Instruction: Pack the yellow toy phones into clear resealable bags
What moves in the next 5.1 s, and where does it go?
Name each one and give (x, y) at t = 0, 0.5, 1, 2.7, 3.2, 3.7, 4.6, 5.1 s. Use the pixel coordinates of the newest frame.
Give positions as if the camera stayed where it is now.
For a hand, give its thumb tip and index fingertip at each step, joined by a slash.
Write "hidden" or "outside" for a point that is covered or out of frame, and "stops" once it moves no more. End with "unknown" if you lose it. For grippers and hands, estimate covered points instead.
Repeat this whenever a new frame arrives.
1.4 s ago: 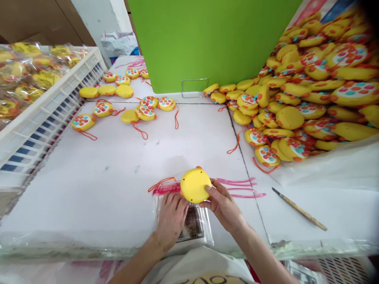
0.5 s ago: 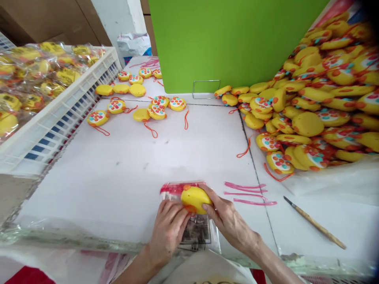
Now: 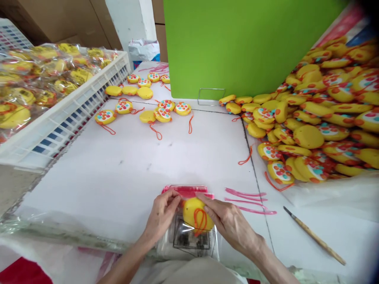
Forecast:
yellow toy phone: (197, 215) (194, 235) (196, 233) (168, 213) hidden hidden hidden hidden
yellow toy phone: (163, 115) (163, 115) (163, 115) (163, 115) (163, 115) (173, 120) (195, 180) (197, 188)
clear resealable bag: (192, 226) (192, 228) (194, 228) (166, 212) hidden hidden hidden hidden
left hand: (183, 196)/(184, 202) (183, 201)/(189, 203) (183, 204)/(187, 210) (143, 197)/(137, 202) (149, 120)/(143, 113) (172, 117)/(170, 110) (190, 187)/(188, 182) (193, 199)/(192, 191)
right hand: (206, 209)/(198, 203) (187, 201)/(183, 204) (200, 197)/(196, 201) (218, 208)/(211, 214) (212, 203)/(207, 209) (212, 199)/(207, 201) (207, 181)/(204, 178) (194, 191)/(200, 176)

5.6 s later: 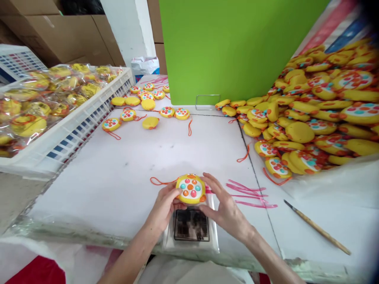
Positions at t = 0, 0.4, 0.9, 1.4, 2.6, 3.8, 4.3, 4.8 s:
yellow toy phone: (191, 189) (192, 194) (205, 187) (210, 209) (198, 193) (194, 199) (193, 227) (192, 230)
left hand: (184, 189)/(186, 185) (178, 190)/(186, 192) (190, 204)/(195, 202) (188, 205)/(193, 201) (172, 200)/(172, 199) (176, 194)/(179, 198) (177, 194)/(179, 196) (177, 200)/(183, 204)
right hand: (201, 202)/(199, 177) (197, 203)/(191, 190) (212, 186)/(210, 181) (221, 211)/(216, 201) (205, 191)/(200, 183) (201, 195)/(195, 188) (186, 208)/(190, 211) (179, 198)/(176, 199)

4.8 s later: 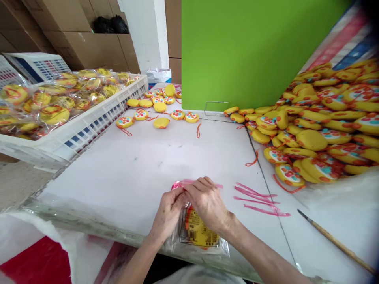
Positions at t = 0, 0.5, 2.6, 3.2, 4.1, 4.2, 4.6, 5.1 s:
yellow toy phone: (191, 118) (191, 118) (187, 112) (181, 134) (218, 162) (219, 165) (218, 182) (230, 154)
clear resealable bag: hidden hidden (186, 171) (186, 171) (186, 171) (201, 216) stops
pink adhesive backing strip: (201, 184) (232, 186) hidden hidden hidden hidden hidden hidden
right hand: (188, 192)/(185, 193) (251, 182)/(249, 184) (190, 125)/(192, 110) (187, 146)/(185, 137) (218, 163)/(213, 157) (220, 164)/(215, 160) (222, 181)/(219, 179) (234, 157)/(230, 155)

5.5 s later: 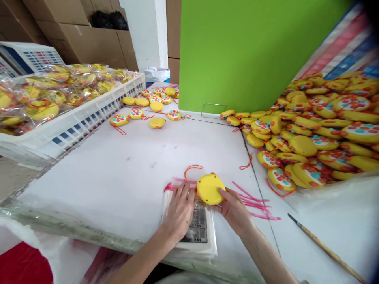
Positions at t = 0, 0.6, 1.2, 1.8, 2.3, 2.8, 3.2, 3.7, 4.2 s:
yellow toy phone: (211, 189) (216, 197) (211, 187) (205, 195) (199, 238) (192, 238) (193, 238) (191, 230) (193, 229)
clear resealable bag: (191, 220) (193, 223) (192, 225) (192, 233) (193, 234) (189, 233) (189, 233) (185, 227) (189, 228)
pink adhesive backing strip: hidden hidden hidden hidden hidden hidden hidden (245, 192) (235, 187)
left hand: (191, 201)/(195, 190) (191, 203)/(194, 205) (193, 205)/(199, 205) (171, 194)/(174, 196) (184, 193)/(185, 196) (183, 200)/(189, 205) (182, 202)/(187, 210) (174, 197)/(175, 204) (173, 200)/(174, 203)
right hand: (217, 188)/(215, 187) (223, 197)/(219, 193) (219, 193)/(215, 184) (214, 197)/(209, 185) (200, 209)/(200, 216) (186, 201)/(183, 205) (187, 200)/(184, 205) (260, 197)/(259, 198) (209, 202)/(208, 203)

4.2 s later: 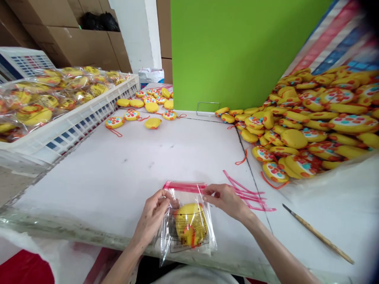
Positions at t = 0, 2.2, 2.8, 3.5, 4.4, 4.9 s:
yellow toy phone: (153, 123) (180, 135) (216, 167) (210, 189) (193, 192) (190, 190)
left hand: (171, 197)/(173, 200) (176, 138)/(178, 133) (212, 178)/(213, 164) (207, 195)/(211, 181) (179, 176)/(184, 172) (185, 198)/(181, 183)
right hand: (207, 197)/(206, 198) (208, 176)/(209, 164) (215, 174)/(214, 166) (216, 186)/(213, 174) (195, 205)/(190, 182) (190, 199)/(189, 182)

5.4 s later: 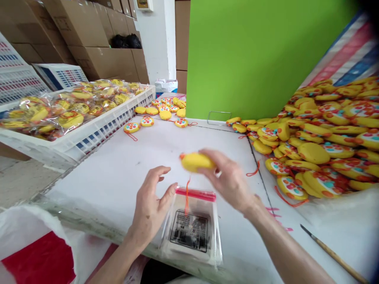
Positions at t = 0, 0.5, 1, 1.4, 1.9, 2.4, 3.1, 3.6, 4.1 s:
yellow toy phone: (197, 163) (205, 192) (210, 195) (213, 209) (203, 200) (205, 205) (193, 235) (193, 238) (194, 228)
clear resealable bag: (191, 227) (199, 232) (199, 234) (199, 236) (202, 236) (203, 239) (195, 236) (195, 239) (195, 232)
left hand: (174, 186)/(174, 174) (194, 211)/(198, 207) (193, 208)/(197, 211) (193, 208)/(199, 210) (197, 211)/(196, 215) (189, 196)/(188, 202) (190, 196)/(193, 199) (190, 201)/(194, 207) (182, 195)/(184, 200)
right hand: (201, 167)/(197, 153) (210, 192)/(212, 186) (217, 195)/(214, 191) (222, 207)/(215, 201) (209, 199)/(206, 191) (213, 196)/(206, 193) (196, 199)/(193, 203) (193, 198)/(191, 203) (279, 217)/(284, 224)

